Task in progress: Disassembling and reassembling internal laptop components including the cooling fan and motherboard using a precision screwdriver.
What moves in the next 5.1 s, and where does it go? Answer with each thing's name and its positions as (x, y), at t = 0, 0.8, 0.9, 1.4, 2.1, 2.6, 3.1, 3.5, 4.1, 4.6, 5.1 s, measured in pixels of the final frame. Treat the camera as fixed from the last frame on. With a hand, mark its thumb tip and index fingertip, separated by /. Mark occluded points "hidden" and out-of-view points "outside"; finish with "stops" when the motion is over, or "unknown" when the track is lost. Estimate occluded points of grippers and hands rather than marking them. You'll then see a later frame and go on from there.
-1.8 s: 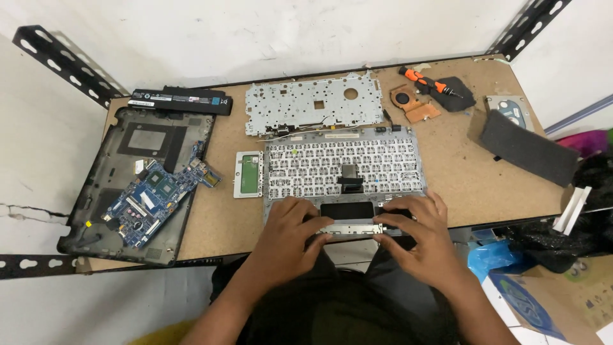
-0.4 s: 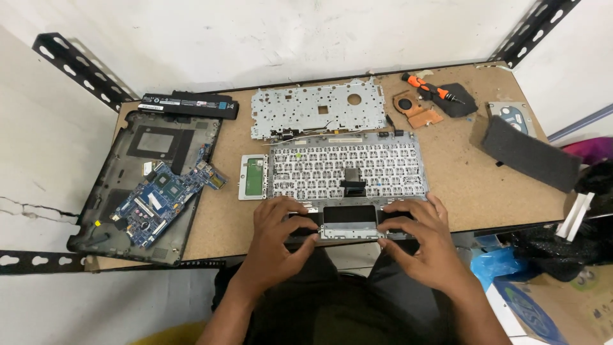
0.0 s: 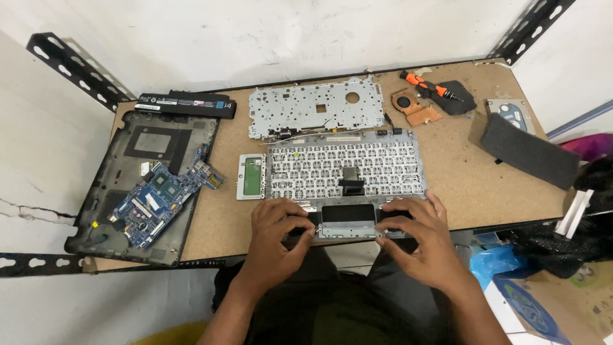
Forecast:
left hand: (312, 230)/(313, 230) (341, 243)/(342, 233) (340, 241)/(341, 234) (339, 239)/(341, 230) (342, 240)/(340, 233) (339, 236)/(340, 224) (340, 235)/(339, 224) (341, 237)/(342, 227) stops
right hand: (378, 240)/(376, 230) (377, 241)/(376, 226) (381, 241)/(381, 226) (391, 235)/(384, 229) (390, 232)/(385, 229) (391, 228)/(388, 229) (388, 233)/(382, 233) (382, 239)/(386, 235) (391, 234)/(390, 232) (389, 233)/(384, 228) (389, 235)/(379, 233)

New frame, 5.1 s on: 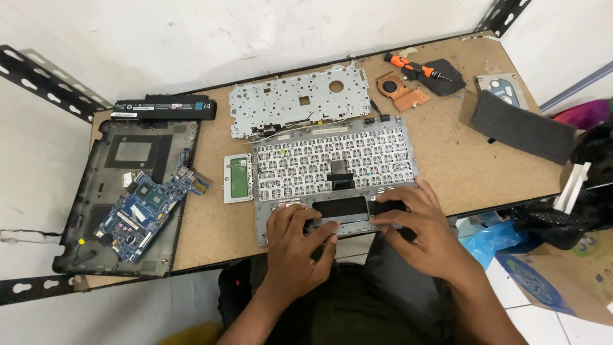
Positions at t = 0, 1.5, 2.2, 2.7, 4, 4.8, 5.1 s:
narrow silver metal bracket: (347, 228) (344, 229) (344, 229) (343, 228) (323, 230) (327, 231) (335, 231)
left hand: (334, 237)/(334, 226) (324, 237)/(316, 234) (324, 237)/(317, 236) (324, 237)/(314, 237) (319, 236)/(307, 237) (314, 233)/(309, 240) (319, 237)/(307, 238)
right hand: (381, 227)/(371, 227) (382, 227)/(373, 229) (383, 226)/(372, 229) (382, 227)/(371, 229) (317, 221)/(320, 227) (333, 216)/(328, 222) (371, 204)/(379, 216)

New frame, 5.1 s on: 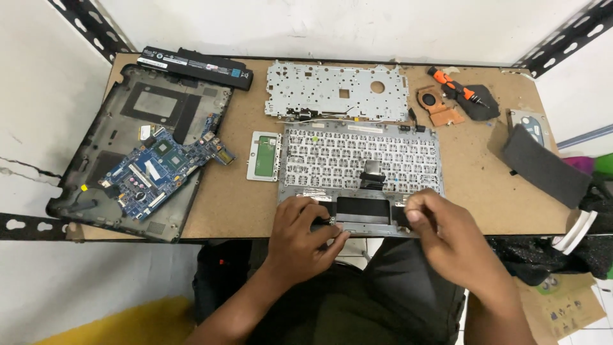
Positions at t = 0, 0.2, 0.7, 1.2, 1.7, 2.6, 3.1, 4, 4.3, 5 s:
right hand: (410, 210)/(413, 223) (438, 218)/(435, 232) (417, 228)/(420, 222) (449, 214)/(449, 213) (434, 205)/(433, 204) (418, 204)/(422, 201) (418, 200)/(422, 199) (422, 208)/(423, 206) (418, 207)/(419, 208) (501, 92)/(505, 97)

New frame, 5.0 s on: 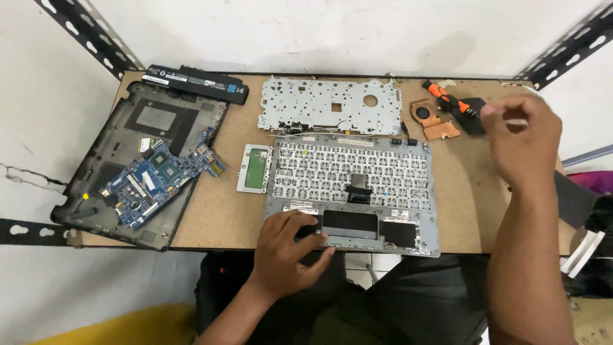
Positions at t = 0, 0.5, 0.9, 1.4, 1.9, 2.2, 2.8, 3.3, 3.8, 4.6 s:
narrow silver metal bracket: (351, 243) (348, 243) (348, 243) (348, 243) (348, 243) (348, 243) (348, 243) (342, 241) (453, 148) (441, 144)
green touchpad board in silver frame: (255, 169) (255, 169) (255, 169) (253, 170) (245, 163) (244, 170) (308, 180) (321, 190) (335, 209) (323, 211)
orange and black screwdriver: (450, 100) (450, 100) (450, 101) (455, 99) (473, 85) (486, 120) (384, 243) (361, 236) (481, 148) (462, 143)
left hand: (332, 246)/(322, 241) (322, 244)/(311, 221) (248, 179)/(243, 149) (256, 195)/(270, 146) (257, 190)/(257, 132) (244, 166)/(251, 133) (298, 176)/(289, 170) (309, 189)/(301, 180) (327, 202)/(315, 202) (311, 204)/(297, 201)
right hand: (488, 107)/(492, 112) (452, 113)/(455, 96) (461, 115)/(460, 103) (474, 112)/(473, 98) (497, 97)/(500, 104) (486, 149)/(489, 147) (376, 248)/(364, 232) (358, 251)/(360, 241) (462, 155)/(464, 157) (447, 152)/(453, 156)

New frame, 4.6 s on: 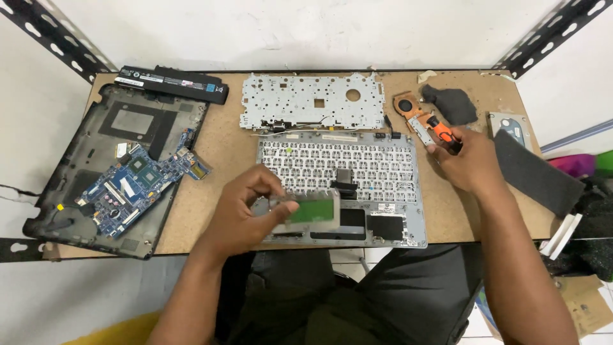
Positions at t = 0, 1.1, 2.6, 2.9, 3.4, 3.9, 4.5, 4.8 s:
green touchpad board in silver frame: (309, 211) (341, 226) (341, 228) (342, 228) (342, 226) (342, 228) (340, 229) (337, 229)
orange and black screwdriver: (445, 135) (435, 141) (373, 214) (373, 213) (375, 212) (391, 205) (462, 130) (408, 116)
left hand: (295, 205)/(282, 203) (329, 224)/(336, 202) (331, 228)/(340, 212) (329, 225)/(336, 213) (328, 227)/(333, 213) (340, 251)/(337, 236) (350, 251)/(340, 244) (349, 251)/(337, 245)
right hand: (431, 145)/(437, 149) (434, 147)/(431, 137) (363, 227)/(358, 208) (365, 223)/(358, 206) (368, 225)/(363, 206) (376, 216)/(372, 202) (461, 126)/(446, 125) (399, 113)/(390, 110)

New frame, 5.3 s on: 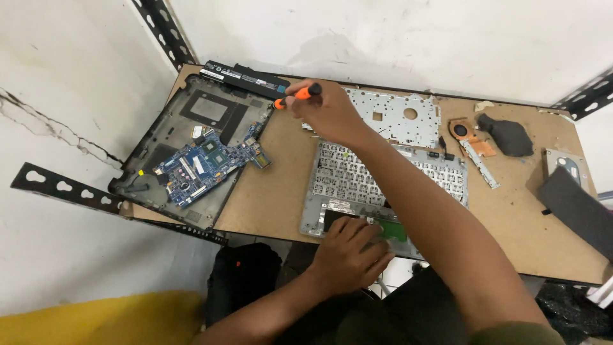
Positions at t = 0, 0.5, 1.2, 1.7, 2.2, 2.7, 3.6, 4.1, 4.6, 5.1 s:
orange and black screwdriver: (295, 97) (282, 108) (290, 102) (291, 100) (287, 101) (289, 100) (290, 99) (289, 99) (296, 96) (311, 94)
left hand: (391, 254)/(384, 245) (389, 251)/(381, 246) (367, 238)/(364, 230) (260, 123)/(257, 110) (257, 115)/(259, 117) (258, 114)/(263, 118) (255, 111)/(261, 113) (259, 114)/(263, 114) (256, 112)/(261, 112) (262, 104)/(271, 99)
right hand: (288, 99)/(284, 94) (273, 112)/(270, 109) (285, 104)/(282, 103) (285, 101)/(282, 96) (282, 102)/(279, 95) (284, 102)/(282, 95) (284, 97)/(283, 94) (284, 98)/(283, 94) (292, 94)/(290, 92) (312, 89)/(307, 87)

